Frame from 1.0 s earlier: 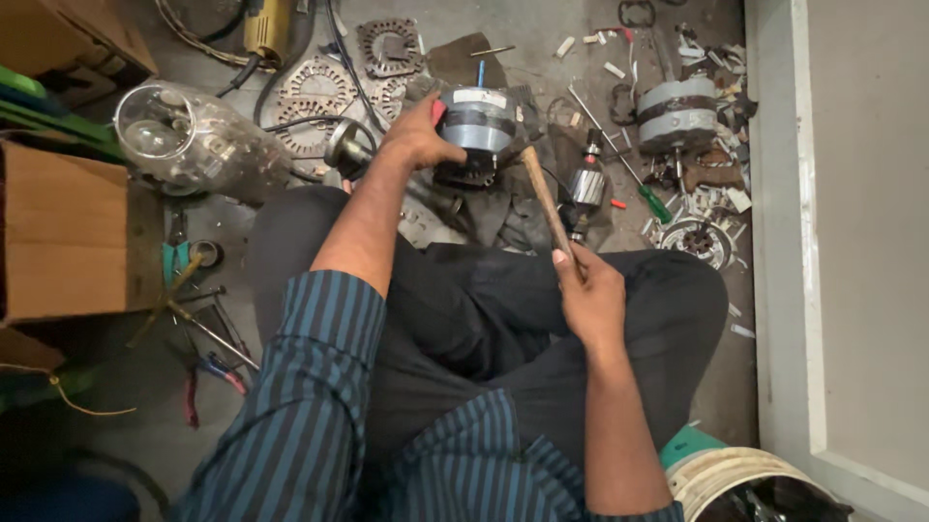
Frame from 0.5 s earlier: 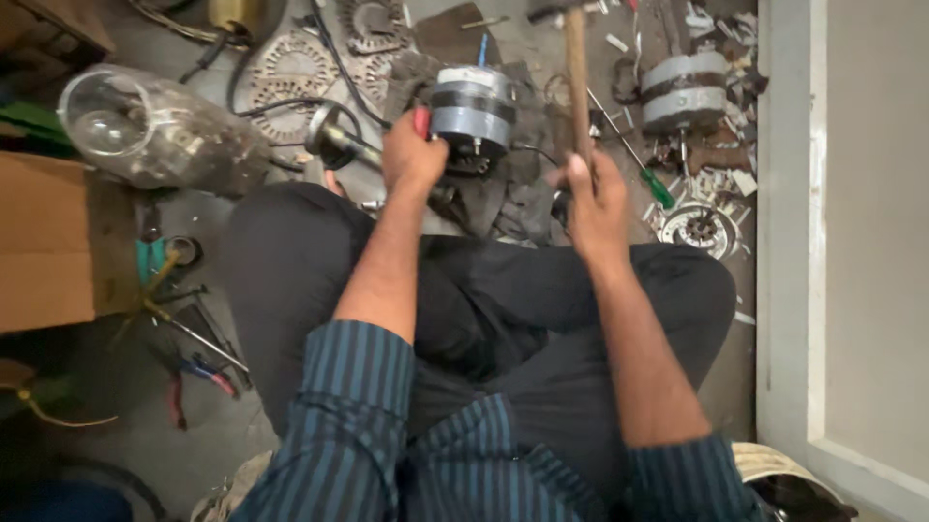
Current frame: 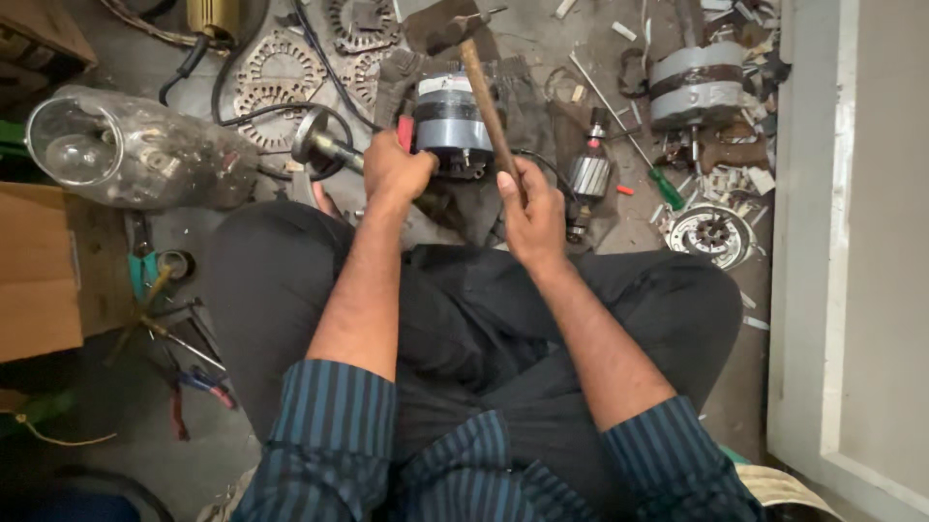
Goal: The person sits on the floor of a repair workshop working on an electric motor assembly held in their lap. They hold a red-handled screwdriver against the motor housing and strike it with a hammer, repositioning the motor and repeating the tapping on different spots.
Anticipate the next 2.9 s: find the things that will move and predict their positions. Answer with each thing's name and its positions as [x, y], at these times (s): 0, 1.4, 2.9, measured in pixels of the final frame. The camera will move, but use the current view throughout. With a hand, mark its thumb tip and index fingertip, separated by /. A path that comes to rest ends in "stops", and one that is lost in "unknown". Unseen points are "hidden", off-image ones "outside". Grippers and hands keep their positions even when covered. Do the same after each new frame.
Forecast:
wooden-handled hammer: [486, 104] [620, 136] [597, 144]
red-handled screwdriver: [405, 132] [454, 86] [449, 93]
silver electric motor with blue shaft: [453, 122] [479, 113] [472, 115]
left hand: [430, 158]/[410, 149] [457, 131]/[456, 40] [450, 142]/[446, 48]
right hand: [505, 175]/[509, 165] [604, 198]/[595, 196] [583, 204]/[571, 199]

